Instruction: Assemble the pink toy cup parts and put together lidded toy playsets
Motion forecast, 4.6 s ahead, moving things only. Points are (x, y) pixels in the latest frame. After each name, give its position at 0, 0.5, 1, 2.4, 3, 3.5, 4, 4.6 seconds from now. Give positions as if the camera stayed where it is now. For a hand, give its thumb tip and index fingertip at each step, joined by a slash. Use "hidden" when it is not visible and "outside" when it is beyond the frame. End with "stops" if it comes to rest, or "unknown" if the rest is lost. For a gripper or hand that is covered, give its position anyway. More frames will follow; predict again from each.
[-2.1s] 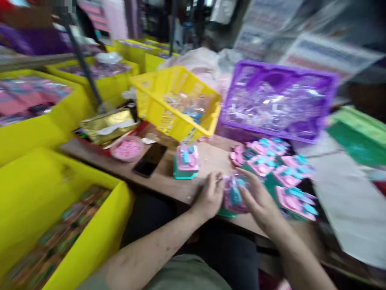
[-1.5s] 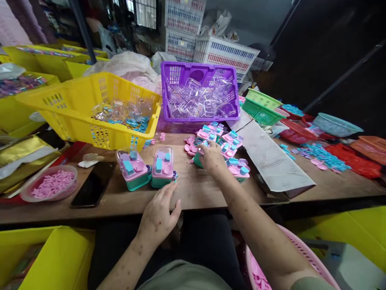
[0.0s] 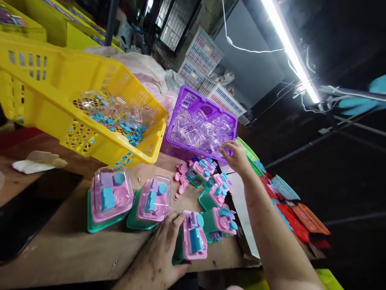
pink and teal toy playset: (191, 238) (192, 235) (191, 234) (191, 237) (181, 210) stops
clear plastic lid: (227, 151) (210, 223) (214, 230) (197, 236) (186, 204) stops
pink and teal toy playset: (219, 223) (219, 223) (219, 223) (219, 223) (217, 227) (207, 242) stops
left hand: (178, 259)/(187, 214) (185, 261)/(189, 219) (188, 264)/(184, 212) (188, 265)/(184, 212) (185, 271)/(195, 245) (194, 269)/(206, 227) (194, 273)/(203, 227) (196, 269)/(201, 221)
right hand: (219, 148)/(221, 151) (210, 199)/(199, 203) (219, 224)/(209, 202) (196, 228)/(191, 210) (217, 215)/(224, 203) (223, 192)/(216, 180) (196, 137)/(200, 138) (220, 164)/(220, 146)

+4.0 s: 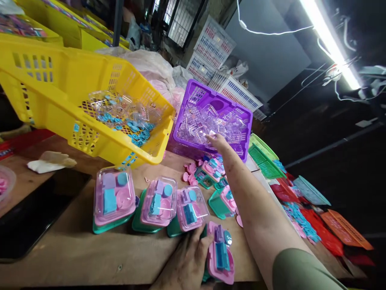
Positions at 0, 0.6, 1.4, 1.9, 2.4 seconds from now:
clear plastic lid: hidden (238, 153) (242, 267) (230, 268) (230, 270)
left hand: (203, 283)/(212, 235) (204, 280)/(210, 229) outside/(212, 229) outside/(213, 231) outside/(213, 233)
right hand: (205, 135)/(209, 136) (231, 165)/(231, 145) (235, 288)/(229, 235) (217, 275)/(218, 234) (219, 271)/(214, 239)

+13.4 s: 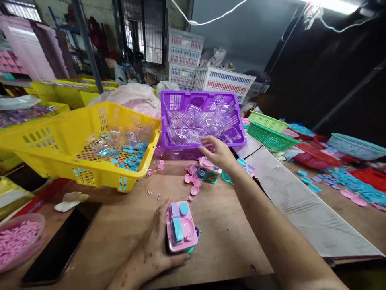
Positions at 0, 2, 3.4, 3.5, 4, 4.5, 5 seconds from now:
pink and teal toy playset: (181, 228) (159, 235) (134, 215) stops
clear plastic lid: hidden (171, 224) (132, 205) stops
pink and teal toy playset: (208, 170) (208, 170) (210, 168) (212, 169) (205, 214) (195, 239) (196, 240)
right hand: (200, 148)/(200, 143) (165, 223)/(160, 202) (205, 173)/(208, 163) (210, 174)/(211, 169) (219, 218)/(216, 214) (196, 160)/(193, 160) (175, 145)/(175, 141)

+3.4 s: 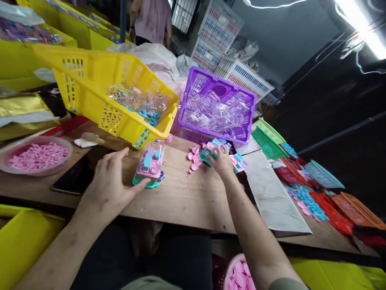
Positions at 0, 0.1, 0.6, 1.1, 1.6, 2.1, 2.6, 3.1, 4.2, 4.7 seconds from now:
pink and teal toy playset: (214, 151) (215, 153) (207, 181) (194, 197) (194, 198) (194, 199) (195, 199) (195, 199) (193, 196) (190, 196)
clear plastic lid: hidden hidden hidden hidden hidden hidden hidden (218, 105) (213, 182) (205, 191)
left hand: (146, 177)/(131, 150) (135, 179)/(131, 165) (189, 211)/(192, 183) (192, 224)/(188, 175) (194, 226)/(188, 176) (192, 222)/(189, 176) stops
right hand: (208, 154)/(213, 148) (213, 157)/(214, 153) (218, 186)/(216, 183) (212, 139)/(207, 139) (187, 123)/(188, 119) (190, 119)/(200, 110) (198, 120)/(199, 117) (207, 115)/(215, 100) (203, 188)/(206, 172) (194, 191)/(188, 175)

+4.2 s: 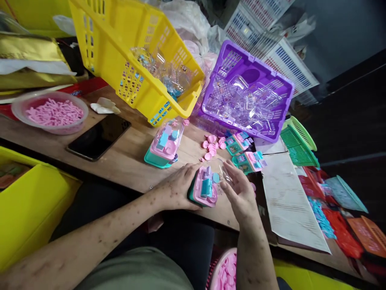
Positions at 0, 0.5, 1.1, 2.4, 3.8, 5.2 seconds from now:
pink and teal toy playset: (204, 186) (202, 186) (202, 187) (203, 189) (186, 170) (186, 170)
clear plastic lid: (226, 176) (216, 184) (211, 185) (214, 186) (193, 164) (193, 164)
pink and teal toy playset: (250, 162) (250, 162) (250, 162) (250, 162) (235, 184) (227, 192)
left hand: (201, 211)/(207, 165) (199, 211)/(205, 166) (201, 212)/(205, 167) (200, 211)/(204, 170) (218, 223)/(225, 176) (216, 208)/(224, 174)
right hand: (218, 181)/(223, 164) (212, 183)/(207, 164) (201, 182)/(200, 165) (201, 183)/(202, 170) (245, 170)/(240, 180) (221, 121)/(223, 108)

